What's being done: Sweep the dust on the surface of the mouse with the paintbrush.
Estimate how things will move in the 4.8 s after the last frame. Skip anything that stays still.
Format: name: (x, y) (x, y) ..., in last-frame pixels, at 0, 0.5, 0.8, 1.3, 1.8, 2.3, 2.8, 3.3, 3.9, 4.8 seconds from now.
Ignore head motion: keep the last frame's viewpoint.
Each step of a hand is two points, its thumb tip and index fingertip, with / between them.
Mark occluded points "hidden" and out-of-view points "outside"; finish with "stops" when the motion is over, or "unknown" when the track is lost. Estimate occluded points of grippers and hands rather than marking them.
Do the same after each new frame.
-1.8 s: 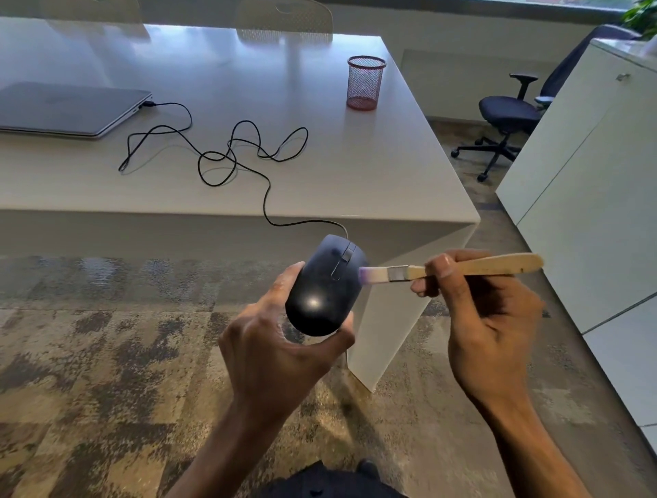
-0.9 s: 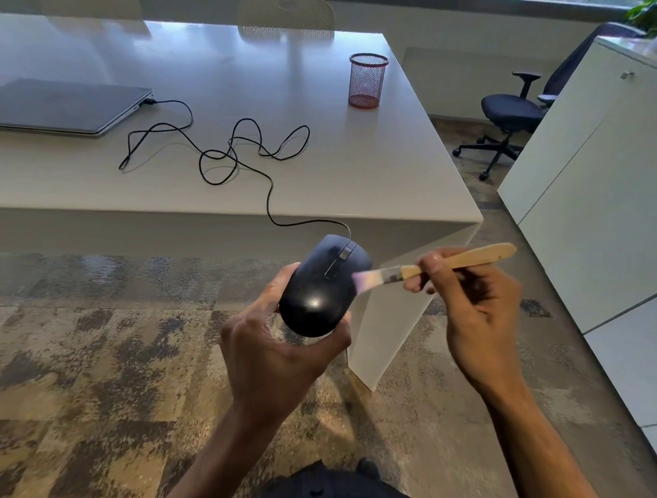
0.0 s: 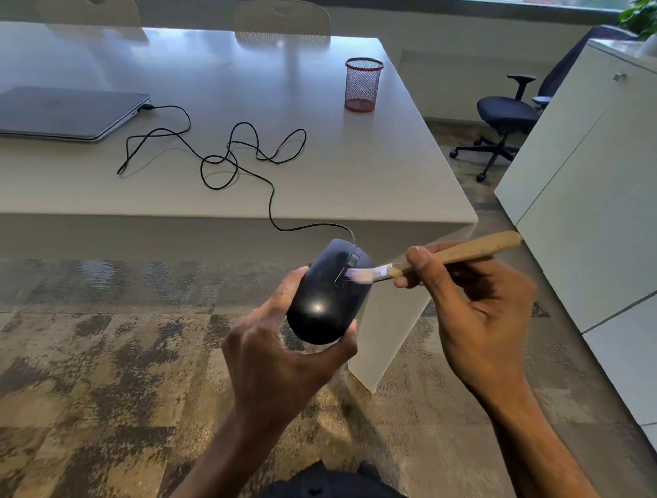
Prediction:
black wired computer mouse: (330, 292) (327, 292) (330, 293) (330, 289) (335, 289) (338, 293) stops
wooden-handled paintbrush: (434, 258) (433, 254) (435, 249) (438, 257) (437, 246) (428, 236) (436, 224) (434, 221) (431, 232) (415, 226)
left hand: (361, 326)/(312, 260) (357, 325)/(309, 263) (359, 325)/(311, 263) (359, 323)/(312, 261) (361, 323)/(315, 259) (361, 331)/(318, 269) (366, 334)/(321, 272) (362, 335)/(321, 280) (360, 329)/(316, 270) (356, 328)/(317, 271)
right hand: (420, 248)/(412, 250) (413, 246)/(408, 249) (423, 237)/(417, 239) (425, 240)/(414, 246) (417, 235)/(409, 243) (407, 231)/(405, 231) (422, 212)/(418, 215) (420, 207)/(415, 212) (426, 213)/(407, 225) (412, 213)/(395, 220)

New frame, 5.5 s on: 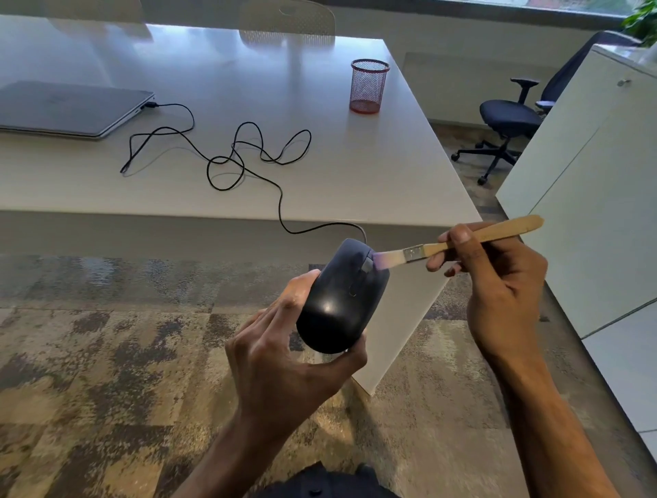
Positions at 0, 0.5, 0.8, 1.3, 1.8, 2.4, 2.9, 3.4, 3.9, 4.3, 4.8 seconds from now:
black wired computer mouse: (343, 296) (334, 291) (330, 290) (326, 291) (332, 293) (334, 295) (337, 297) (335, 299) (338, 302) (338, 300) (340, 296)
wooden-handled paintbrush: (459, 241) (471, 254) (466, 253) (448, 260) (398, 311) (467, 270) (454, 268) (446, 274) (442, 275) (459, 258) (444, 252)
left hand: (365, 332)/(317, 264) (361, 329)/(310, 258) (354, 324)/(307, 258) (350, 322)/(320, 269) (353, 332)/(310, 264) (356, 327)/(324, 268) (360, 333)/(313, 262) stops
right hand: (464, 224)/(444, 235) (474, 241)/(454, 243) (461, 244)/(444, 248) (448, 251)/(428, 254) (400, 299)/(379, 307) (459, 266)/(440, 264) (453, 257)/(437, 258) (441, 263)/(428, 262) (433, 264)/(416, 271) (447, 248)/(429, 253) (444, 238)/(423, 249)

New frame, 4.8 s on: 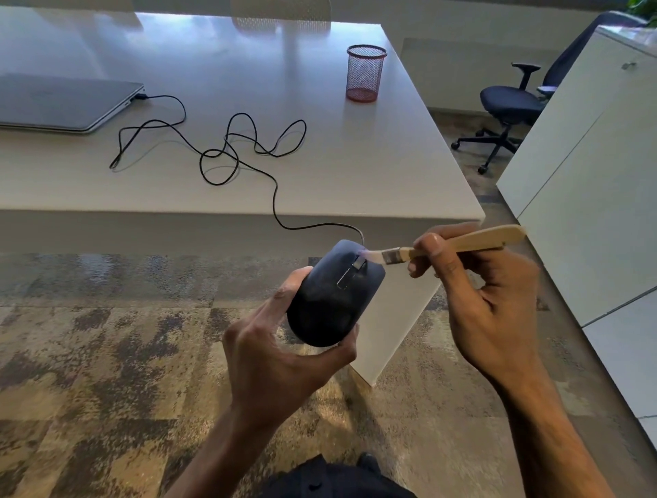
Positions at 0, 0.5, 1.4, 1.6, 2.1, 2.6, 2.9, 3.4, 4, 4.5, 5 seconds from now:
black wired computer mouse: (336, 294) (341, 299) (340, 299) (338, 297) (335, 302) (337, 302) (344, 307) (342, 306) (344, 302) (358, 296) (371, 292)
wooden-handled paintbrush: (443, 246) (438, 247) (455, 249) (412, 293) (406, 259) (428, 244) (455, 238) (439, 270) (463, 297) (494, 251) (467, 218)
left hand: (362, 330)/(318, 265) (363, 333)/(320, 278) (362, 335)/(318, 278) (362, 334)/(317, 274) (359, 337)/(314, 272) (359, 338)/(314, 273) (364, 342)/(320, 281) (368, 339)/(321, 276) (371, 333)/(322, 272) (381, 328)/(336, 267) (392, 323)/(347, 264)
right hand: (443, 232)/(421, 244) (420, 236)/(410, 243) (447, 238)/(430, 249) (393, 281)/(380, 298) (398, 244)/(381, 262) (423, 228)/(404, 247) (450, 222)/(430, 235) (432, 254)/(412, 274) (450, 287)/(433, 297) (490, 236)/(472, 241) (457, 200)/(442, 211)

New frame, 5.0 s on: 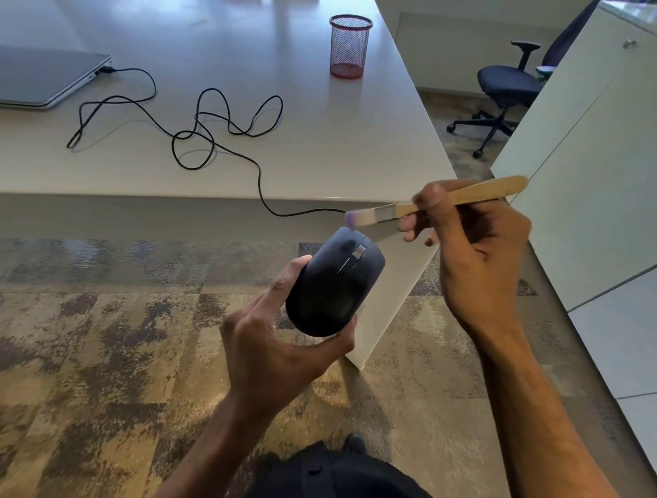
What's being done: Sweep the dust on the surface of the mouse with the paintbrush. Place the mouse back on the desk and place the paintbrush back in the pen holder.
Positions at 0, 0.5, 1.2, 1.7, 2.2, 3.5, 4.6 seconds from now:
black wired computer mouse: (335, 281) (323, 271) (291, 272) (262, 271) (245, 225) (325, 76) (337, 95)
wooden-handled paintbrush: (436, 202) (449, 207) (401, 240) (405, 234) (403, 204) (411, 29) outside
left hand: (355, 314)/(311, 251) (347, 305)/(301, 244) (318, 306)/(269, 239) (288, 309)/(243, 237) (269, 262)/(225, 201) (346, 78)/(319, 79) (363, 107)/(313, 108)
right hand: (427, 183)/(411, 195) (448, 185)/(428, 204) (380, 230)/(359, 250) (404, 212)/(384, 230) (393, 199)/(387, 191) (406, 34)/(405, 26) outside

